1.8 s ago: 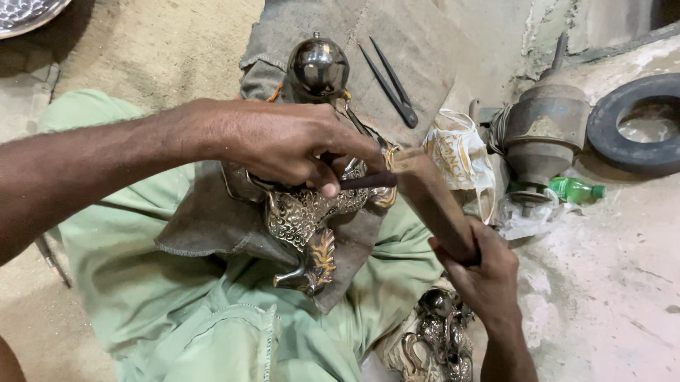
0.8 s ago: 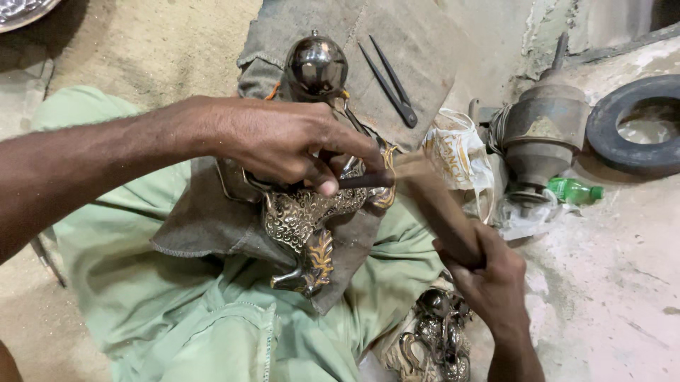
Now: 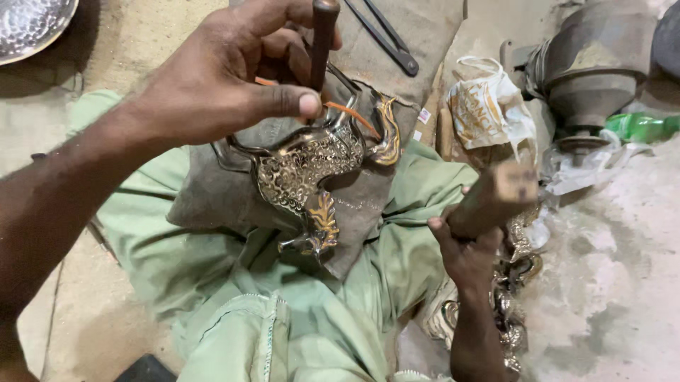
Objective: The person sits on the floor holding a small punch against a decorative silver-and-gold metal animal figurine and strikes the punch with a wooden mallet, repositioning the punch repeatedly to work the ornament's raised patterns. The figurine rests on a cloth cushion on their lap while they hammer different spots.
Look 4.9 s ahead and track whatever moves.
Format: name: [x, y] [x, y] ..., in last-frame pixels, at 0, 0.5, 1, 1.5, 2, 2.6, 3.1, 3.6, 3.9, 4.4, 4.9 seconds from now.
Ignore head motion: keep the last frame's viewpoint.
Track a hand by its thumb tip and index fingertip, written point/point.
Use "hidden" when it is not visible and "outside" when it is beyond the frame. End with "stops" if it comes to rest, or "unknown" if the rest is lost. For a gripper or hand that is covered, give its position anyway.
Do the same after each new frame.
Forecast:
wooden stick mallet: [489, 202] [456, 149] [421, 100] [384, 116] [420, 110] [516, 101] [416, 141] [477, 121] [413, 147] [506, 134] [410, 157]
small dark punch: [320, 58] [375, 154] [376, 146] [368, 154] [366, 149] [367, 146] [364, 152] [368, 152] [363, 154] [370, 154] [361, 155]
left hand: [318, 109]/[339, 43] [363, 173]/[391, 139] [349, 168]/[390, 127] [331, 171]/[385, 130] [335, 171]/[384, 118] [329, 166]/[382, 128] [347, 172]/[378, 126] [347, 170]/[377, 132] [351, 172]/[370, 139] [332, 166]/[381, 136] [332, 163]/[375, 134]
right hand: [430, 214]/[449, 210] [410, 196]/[439, 182] [436, 153]/[459, 117] [446, 153]/[456, 116] [459, 151]/[476, 131] [467, 160]/[475, 147] [459, 179]/[469, 150] [438, 178]/[452, 170] [432, 182]/[448, 167] [439, 186]/[455, 176] [433, 189]/[454, 170]

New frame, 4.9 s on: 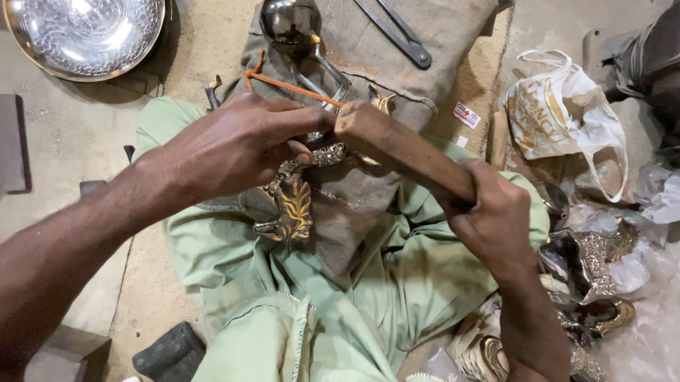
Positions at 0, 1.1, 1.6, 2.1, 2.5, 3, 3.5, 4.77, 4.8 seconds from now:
wooden stick mallet: [406, 153] [482, 145] [400, 153] [426, 144] [404, 146] [411, 148] [445, 138] [527, 132] [428, 151]
small dark punch: [322, 141] [321, 136] [314, 135] [316, 128] [313, 126] [308, 125] [307, 121] [302, 119] [301, 119]
left hand: [294, 148]/[332, 119] [281, 142]/[332, 120] [284, 137]/[331, 116] [288, 140]/[326, 115] [284, 135]/[328, 109] [276, 134]/[325, 104] [271, 128]/[321, 102] [254, 124]/[314, 106] [253, 123]/[312, 106]
right hand: [430, 189]/[458, 169] [428, 185]/[456, 168] [427, 185]/[447, 179] [430, 186]/[452, 171] [425, 183]/[448, 165] [433, 179]/[453, 167] [422, 169]/[449, 154] [429, 166]/[448, 166] [432, 166]/[453, 164]

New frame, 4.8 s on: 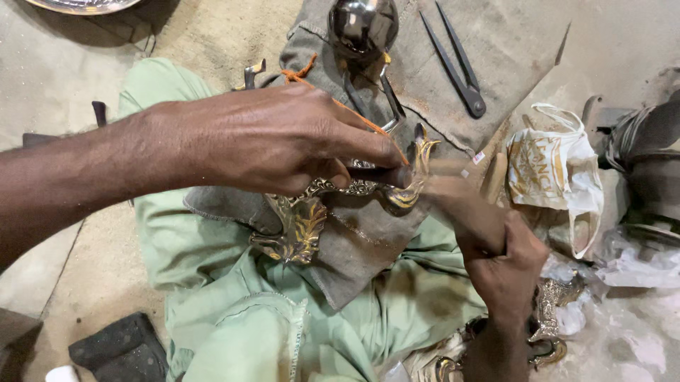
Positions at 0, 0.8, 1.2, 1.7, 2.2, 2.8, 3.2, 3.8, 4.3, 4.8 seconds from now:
wooden stick mallet: [465, 207] [461, 219] [499, 229] [459, 239] [468, 231] [471, 216] [593, 252] [512, 217] [458, 215] [485, 175]
small dark punch: [377, 175] [370, 173] [371, 171] [372, 168] [373, 165] [372, 171] [375, 171] [372, 168] [372, 163] [387, 150]
left hand: [316, 163]/[393, 164] [317, 159]/[382, 165] [201, 362]/[243, 351] outside [339, 173]/[395, 163] [344, 174]/[401, 170] [344, 172]/[397, 169] [336, 171]/[395, 166] [346, 167]/[402, 159] [362, 175]/[413, 146]
right hand: [467, 224]/[488, 227] [456, 235]/[487, 230] [439, 251]/[452, 254] [410, 276]/[435, 271] [435, 269]/[482, 245] [452, 245]/[494, 228] [459, 248]/[503, 233] [447, 252]/[491, 241] [447, 260]/[496, 239] [455, 236]/[502, 207]

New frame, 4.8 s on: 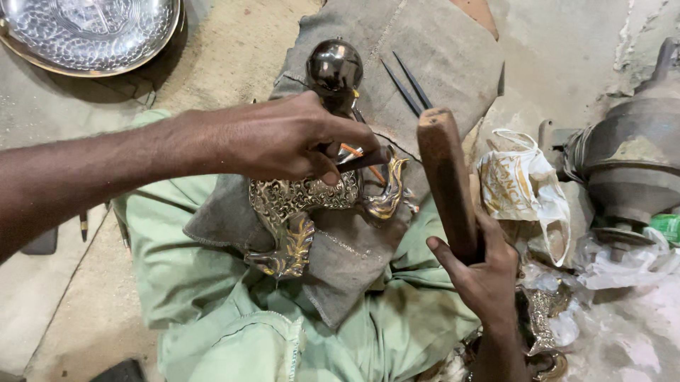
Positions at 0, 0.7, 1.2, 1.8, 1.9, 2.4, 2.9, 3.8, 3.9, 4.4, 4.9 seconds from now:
wooden stick mallet: [450, 186] [542, 190] [559, 193] [433, 191] [518, 191] [521, 191] [442, 200] [477, 211] [464, 211] [419, 209] [435, 202]
left hand: [341, 185]/[381, 158] [338, 185]/[376, 163] [339, 186]/[375, 165] [334, 184]/[373, 163] [337, 186]/[372, 164] [333, 186]/[378, 163] [338, 188]/[384, 172] [337, 193]/[376, 173] [337, 191]/[378, 174] [339, 189]/[383, 173] [340, 185]/[385, 166]
right hand: [433, 243]/[469, 212] [451, 236]/[476, 210] [453, 236]/[468, 222] [442, 241]/[469, 217] [448, 235]/[481, 219] [451, 241]/[476, 217] [420, 247]/[454, 220] [434, 248]/[459, 234] [430, 249]/[452, 239] [427, 249]/[461, 226] [435, 245]/[460, 227]

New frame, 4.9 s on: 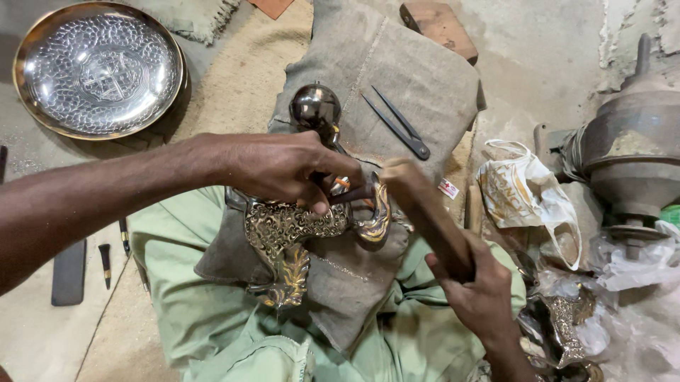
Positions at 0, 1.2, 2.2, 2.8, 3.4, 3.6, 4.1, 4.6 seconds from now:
wooden stick mallet: [427, 220] [443, 215] [433, 248] [410, 242] [475, 256] [444, 246] [469, 247] [430, 247]
small dark punch: [348, 196] [349, 193] [355, 221] [356, 221] [360, 220] [359, 220] [359, 217] [355, 214]
left hand: [327, 215]/[367, 193] [330, 211]/[358, 196] [335, 221]/[376, 215] [333, 229]/[371, 215] [335, 232]/[371, 214] [336, 234]/[371, 214] [339, 232]/[372, 214] [332, 232]/[374, 208]
right hand: [432, 261]/[454, 241] [431, 262]/[457, 237] [413, 290]/[447, 264] [413, 284]/[440, 259] [419, 286]/[449, 262] [418, 284]/[441, 266] [422, 283]/[452, 258] [399, 289]/[417, 276]

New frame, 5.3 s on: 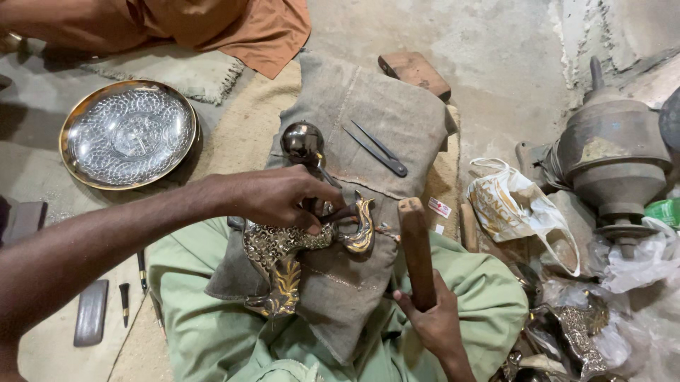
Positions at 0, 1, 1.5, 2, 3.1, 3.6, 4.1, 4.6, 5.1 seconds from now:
wooden stick mallet: [416, 253] [427, 242] [455, 235] [409, 246] [435, 243] [444, 236] [463, 238] [440, 242] [412, 244]
right hand: [396, 292]/[414, 279] [407, 282]/[426, 265] [409, 275]/[430, 259] [403, 281]/[429, 264] [405, 284]/[428, 262] [407, 280]/[428, 262] [410, 281]/[432, 263] [408, 284]/[427, 268] [406, 285]/[426, 268]

